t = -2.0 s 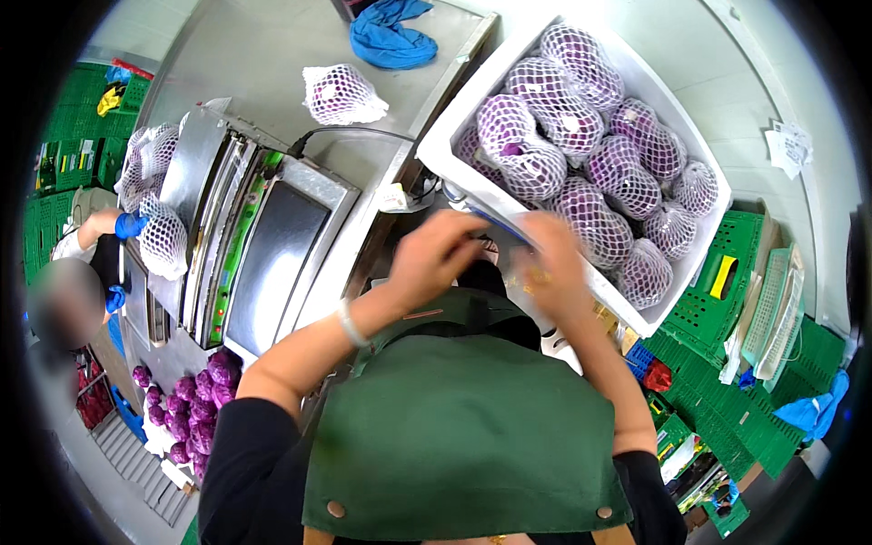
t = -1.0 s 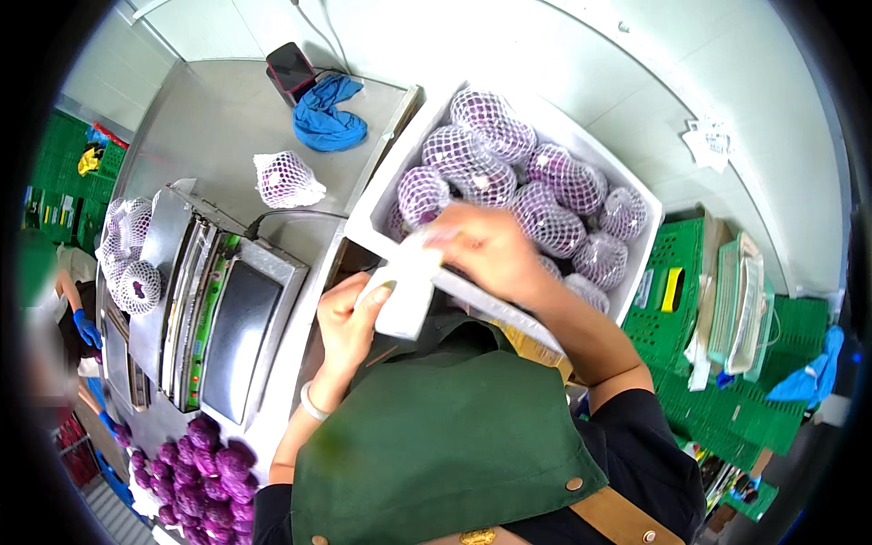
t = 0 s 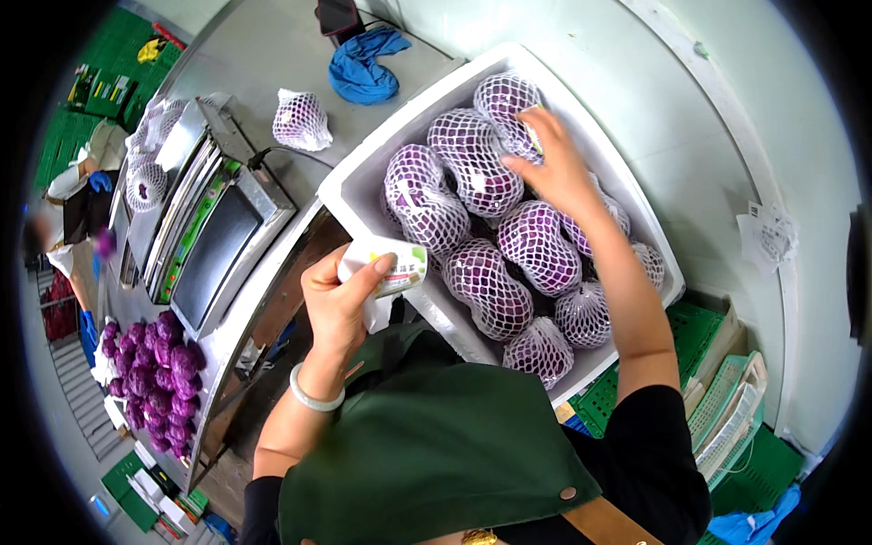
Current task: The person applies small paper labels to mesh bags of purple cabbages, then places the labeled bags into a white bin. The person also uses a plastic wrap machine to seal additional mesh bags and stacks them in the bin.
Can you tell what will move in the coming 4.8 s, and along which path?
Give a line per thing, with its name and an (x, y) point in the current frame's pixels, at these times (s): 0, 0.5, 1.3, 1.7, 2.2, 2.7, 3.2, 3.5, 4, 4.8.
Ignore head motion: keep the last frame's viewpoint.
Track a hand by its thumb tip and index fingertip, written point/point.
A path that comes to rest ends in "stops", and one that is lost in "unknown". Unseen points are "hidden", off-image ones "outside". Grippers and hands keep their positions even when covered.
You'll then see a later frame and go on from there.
strip of labels on backing paper: (383, 268) (391, 291) (351, 279) (353, 268) (317, 255) (317, 260) (321, 273) (301, 240) (289, 258) (395, 286)
small paper label: hidden (400, 287) (475, 156) (474, 147) stops
small paper label: hidden hidden hidden (370, 257) (346, 255) (347, 261) (350, 277) (451, 179) (391, 197) (424, 191)
left hand: (383, 263)/(382, 249) (395, 270)/(384, 270) (343, 268)/(341, 264) (351, 242)/(351, 233) (315, 253)/(304, 246) (320, 250)/(324, 243) (329, 260)/(319, 255) (289, 232)/(264, 241) (279, 236)/(282, 234) (379, 268)/(349, 275)
right hand: (507, 158)/(520, 112) (414, 280)/(417, 265) (485, 156)/(503, 138) (364, 269)/(372, 246) (318, 277)/(324, 242) (334, 268)/(349, 254) (337, 279)/(349, 271) (437, 175)/(453, 167) (365, 219)/(369, 190) (457, 292)/(464, 279)

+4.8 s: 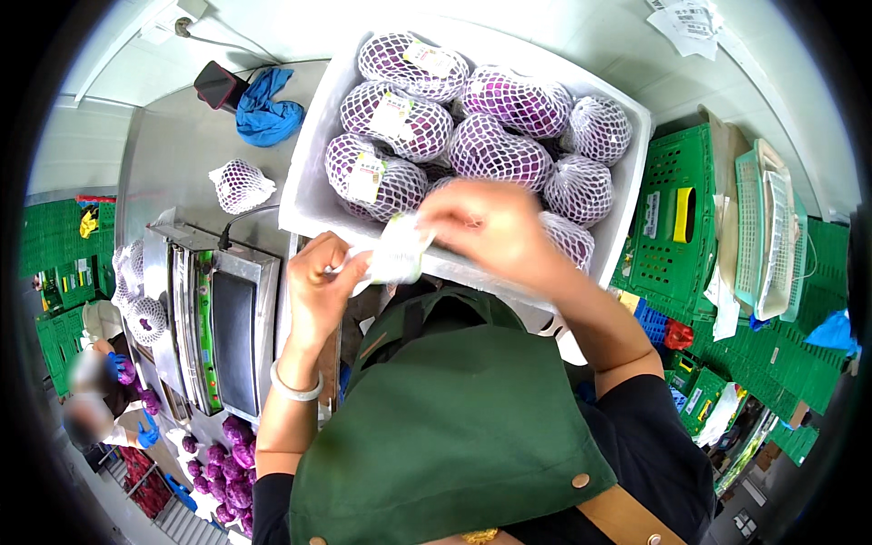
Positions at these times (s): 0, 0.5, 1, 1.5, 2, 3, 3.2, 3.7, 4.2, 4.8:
strip of labels on backing paper: (379, 264) (377, 279) (416, 263) (412, 270) (402, 259) (390, 248) (401, 249) (369, 257) (403, 250) (434, 248)
small paper label: (402, 247) (515, 95) stops
small paper label: hidden hidden (421, 270) (422, 274) (410, 258) (503, 158) (505, 150) stops
small paper label: hidden hidden hidden hidden hidden hidden (407, 250) (474, 218) (477, 210) (477, 210)
small paper label: hidden hidden hidden hidden hidden hidden hidden hidden (409, 249) (557, 247)
left hand: (359, 258)/(334, 277) (357, 260)/(354, 261) (383, 247)/(390, 239) (390, 253)/(395, 243) (390, 249)/(401, 240) (381, 239)/(390, 226) (392, 235)/(400, 225) (359, 238)/(329, 255) (391, 233)/(405, 229) (429, 221)/(396, 229)
right hand: (426, 232)/(426, 217) (525, 94)/(521, 68) (441, 241)/(444, 233) (431, 246)/(433, 235) (416, 252)/(418, 241) (488, 166)/(492, 147) (415, 252)/(416, 239) (478, 221)/(490, 210) (417, 255)/(415, 242) (566, 252)/(582, 232)

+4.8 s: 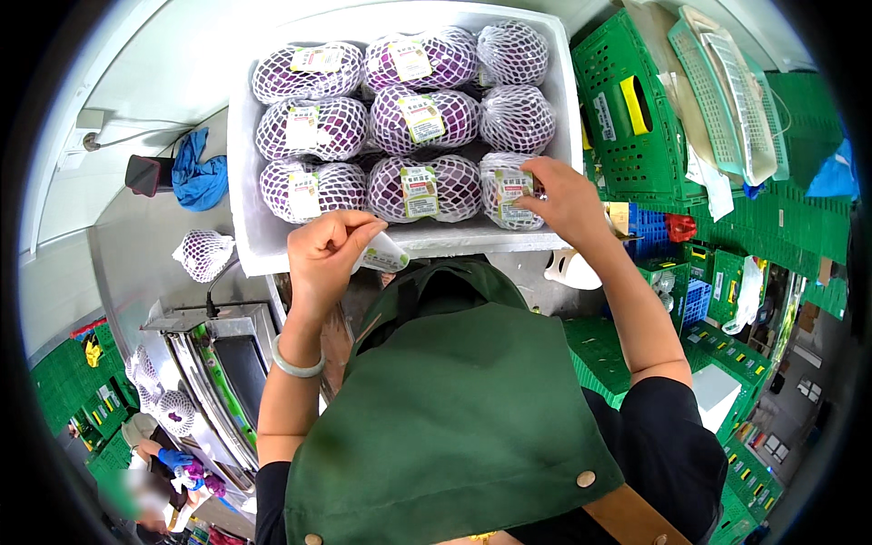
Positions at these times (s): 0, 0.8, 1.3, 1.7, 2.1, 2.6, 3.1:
strip of labels on backing paper: (381, 253) (390, 248) (396, 231) (405, 227) (412, 222) (361, 252) (325, 340)
small paper label: hidden (407, 243) (546, 93) (522, 115) (527, 123) stops
small paper label: hidden hidden hidden hidden (439, 209) (522, 40) (464, 87)
left hand: (366, 229)/(337, 252) (368, 221)/(378, 196) (376, 209)/(345, 239) (378, 200)/(392, 182) (388, 201)/(371, 221) (340, 234)/(340, 226) (313, 335)/(312, 327)
right hand: (522, 197)/(532, 170) (422, 233)/(422, 228) (555, 92)/(564, 78) (528, 130)/(525, 102) (461, 185)/(455, 171) (527, 47)/(531, 18) (330, 331)/(325, 322)

